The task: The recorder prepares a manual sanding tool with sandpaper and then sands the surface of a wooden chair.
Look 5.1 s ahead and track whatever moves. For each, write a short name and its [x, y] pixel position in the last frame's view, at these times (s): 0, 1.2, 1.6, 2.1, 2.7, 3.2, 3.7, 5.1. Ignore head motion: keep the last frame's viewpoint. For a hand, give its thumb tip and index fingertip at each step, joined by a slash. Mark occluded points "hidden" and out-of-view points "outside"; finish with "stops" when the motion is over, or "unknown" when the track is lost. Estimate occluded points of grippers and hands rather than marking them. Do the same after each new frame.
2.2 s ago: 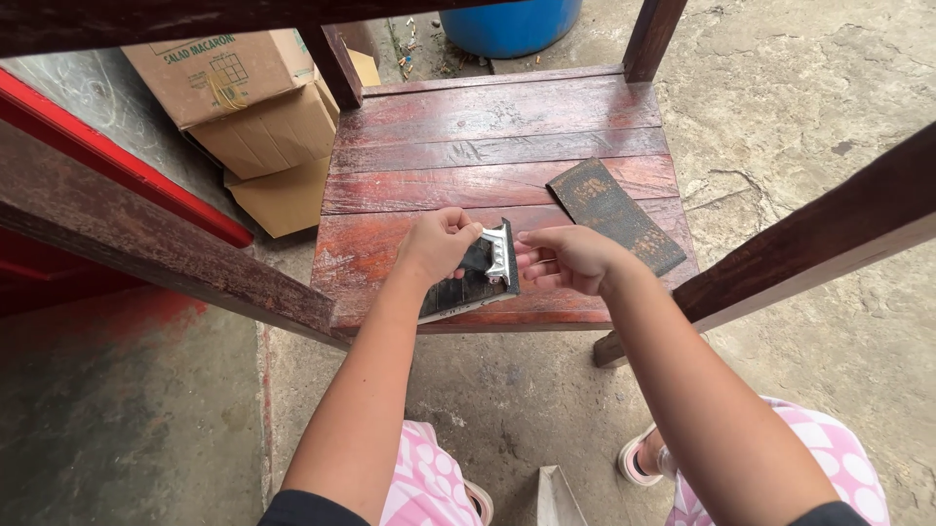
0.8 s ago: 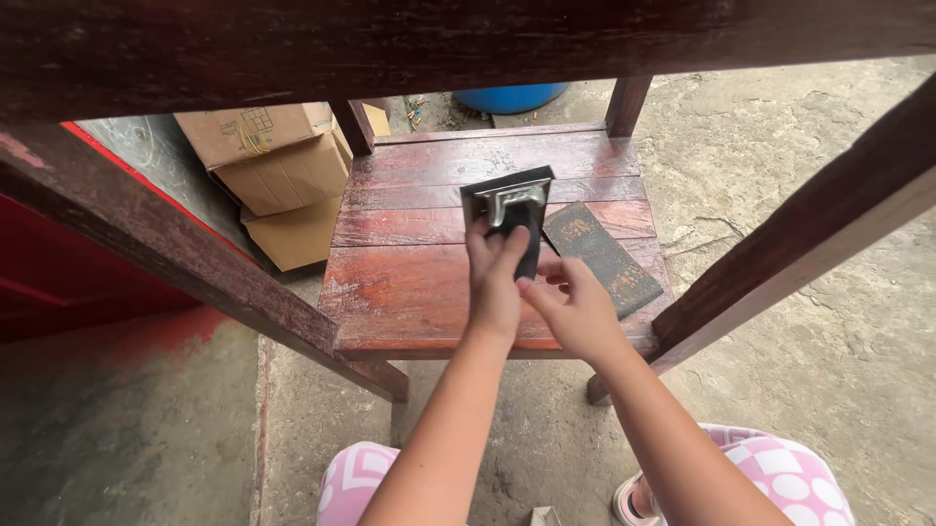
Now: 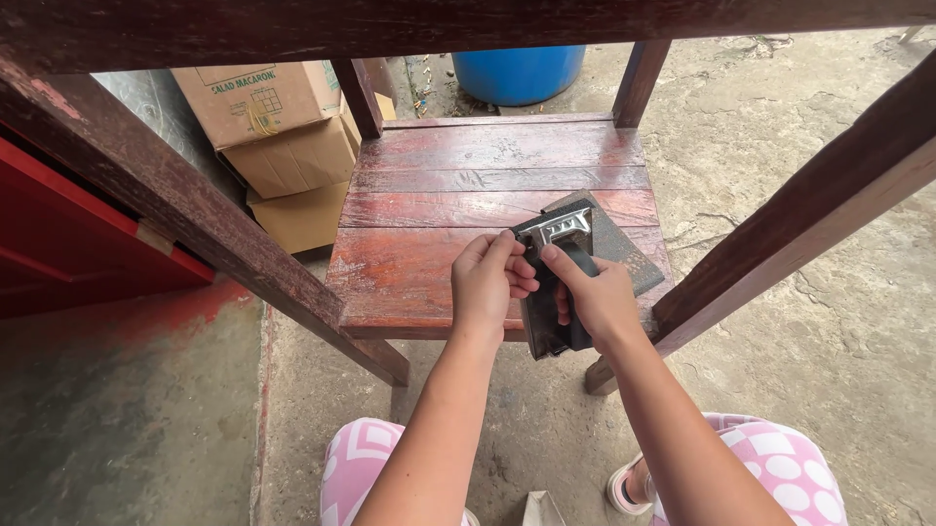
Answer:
black hand sander with metal clamps: [563, 278] [531, 268] [531, 267] [552, 281] [536, 284] [534, 287] [522, 294] [561, 286]
left hand: [506, 234]/[521, 253] [559, 283]/[533, 273] [538, 279]/[539, 266] [486, 337]/[496, 347] [500, 271]/[500, 268] [504, 269]/[497, 277] [490, 275]/[475, 278] [452, 222]/[456, 236]
right hand: [547, 249]/[561, 291] [531, 306]/[530, 272] [549, 295]/[535, 282] [541, 296]/[543, 296] [521, 341]/[563, 313] [518, 338]/[553, 317] [505, 339]/[543, 328] [547, 236]/[554, 251]

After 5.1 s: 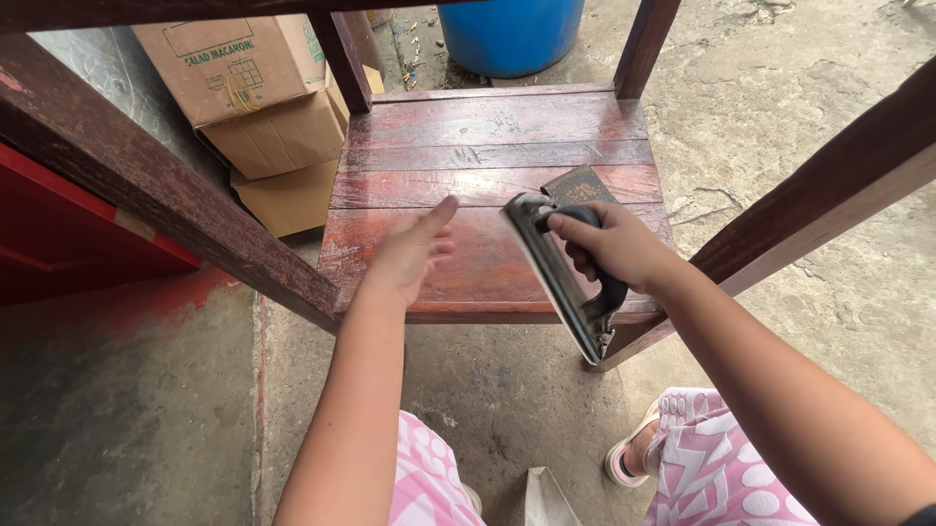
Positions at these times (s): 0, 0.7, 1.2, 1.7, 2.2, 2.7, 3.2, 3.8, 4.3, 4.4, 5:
black hand sander with metal clamps: [567, 275] [539, 263] [502, 250] [476, 264] [493, 269] outside outside outside outside outside outside
worn dark sandpaper sheet: [588, 196] [588, 196] [588, 196] [607, 220] [670, 257] outside outside outside outside outside outside
left hand: [453, 209]/[456, 223] [467, 226]/[467, 257] [534, 243]/[522, 252] [489, 235]/[491, 253] [536, 244]/[514, 259] outside outside outside outside outside outside
right hand: [554, 223]/[560, 238] [520, 243]/[541, 235] [512, 268]/[514, 234] [604, 287]/[658, 215] [624, 317]/[634, 326] outside outside outside outside outside outside

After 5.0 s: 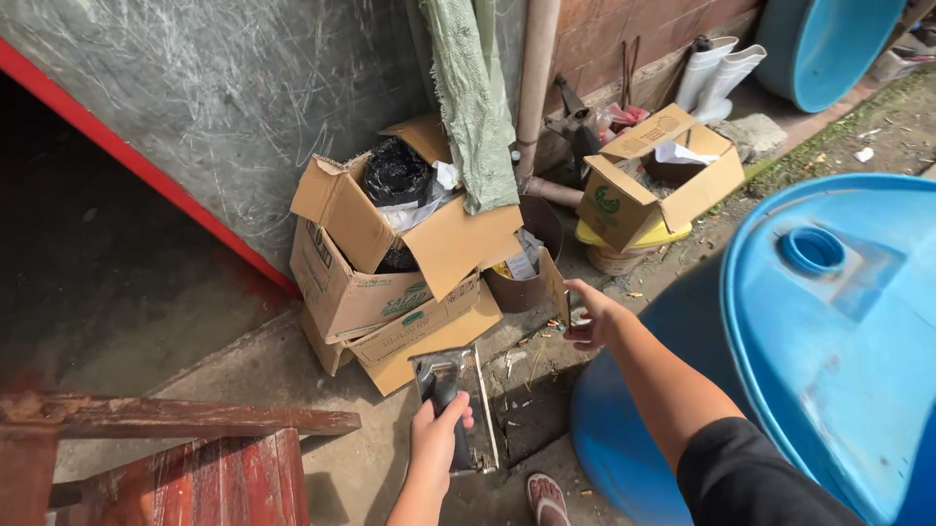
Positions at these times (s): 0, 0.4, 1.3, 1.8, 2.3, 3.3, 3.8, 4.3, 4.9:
black hand sander with metal clamps: [453, 412] [447, 442] outside hidden hidden outside outside outside outside
worn dark sandpaper sheet: [556, 288] [531, 235] hidden hidden hidden hidden hidden hidden hidden
left hand: [460, 397]/[462, 402] [461, 442]/[450, 445] outside unknown
right hand: [564, 287]/[577, 319] [533, 301]/[538, 306] outside unknown

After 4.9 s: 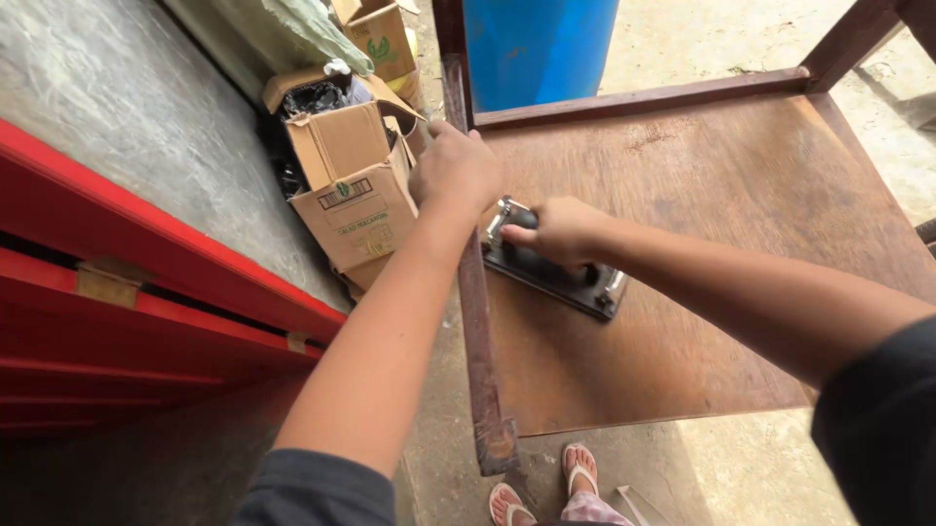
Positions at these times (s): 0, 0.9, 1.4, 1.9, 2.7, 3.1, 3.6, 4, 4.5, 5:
black hand sander with metal clamps: [553, 260] [557, 371] [546, 282] [555, 359] [549, 376] [517, 234] [526, 185] [557, 352] [557, 360] [542, 336]
right hand: [504, 248]/[548, 256] [500, 389]/[528, 363] [495, 297]/[528, 284] [500, 362]/[527, 340] [484, 369]/[520, 350] [476, 261]/[518, 261] [474, 161]/[484, 164] [499, 362]/[543, 342] [492, 358]/[497, 343] [486, 335]/[527, 324]

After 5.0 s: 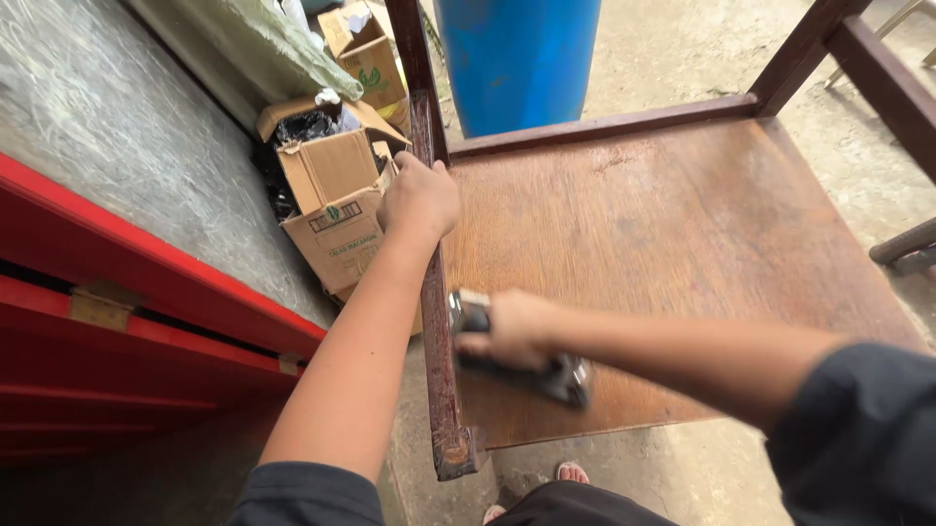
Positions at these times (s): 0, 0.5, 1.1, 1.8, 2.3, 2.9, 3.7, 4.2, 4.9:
black hand sander with metal clamps: [515, 351] [490, 237] [502, 234] [526, 273] [536, 263] [507, 215] [566, 288] [570, 271] [554, 214]
left hand: [439, 162]/[401, 163] [437, 126]/[399, 113] [435, 102]/[408, 93] [441, 100]/[430, 85] [440, 97]/[430, 85] [437, 97]/[427, 82] [437, 100]/[426, 81] stops
right hand: [460, 350]/[502, 339] [440, 195]/[461, 208] [469, 200]/[499, 221] [480, 219]/[518, 259] [512, 213]/[535, 252] [483, 170]/[503, 204] [538, 236]/[564, 273] [548, 227]/[572, 264] [533, 170]/[555, 202]

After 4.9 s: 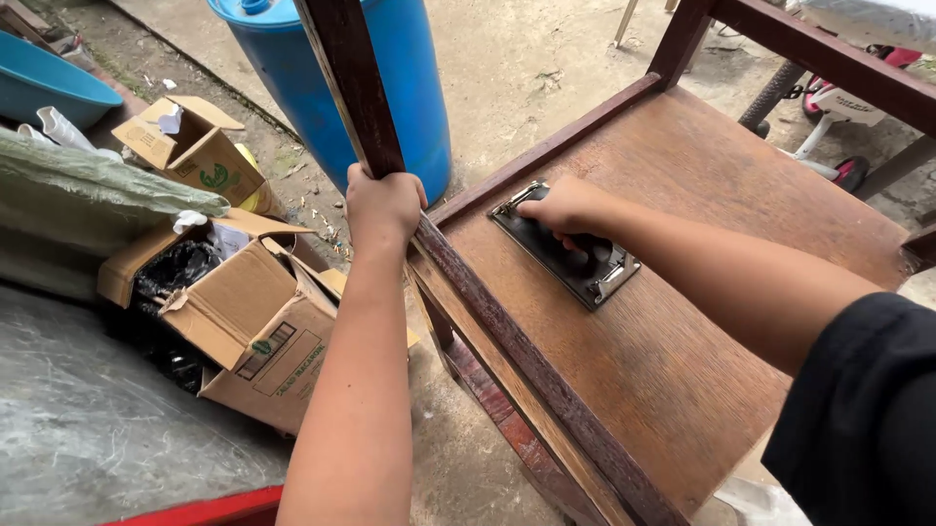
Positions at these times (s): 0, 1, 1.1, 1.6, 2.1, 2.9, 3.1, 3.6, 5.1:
black hand sander with metal clamps: [565, 245] [572, 319] [612, 380] [601, 386] [654, 353] [714, 315] [680, 289] [693, 272] [816, 261]
left hand: [415, 190]/[381, 170] [418, 188]/[385, 168] [419, 189]/[389, 169] [409, 181]/[392, 167] [713, 107]/[670, 34] [688, 161]/[659, 133] [656, 176]/[627, 148] [642, 167]/[616, 145] [674, 105]/[659, 113]
right hand: [521, 210]/[559, 233] [524, 279]/[567, 315] [561, 347]/[593, 368] [540, 348]/[586, 365] [616, 291]/[649, 334] [678, 258]/[708, 292] [648, 236]/[681, 282] [661, 211]/[686, 259] [771, 213]/[791, 249]

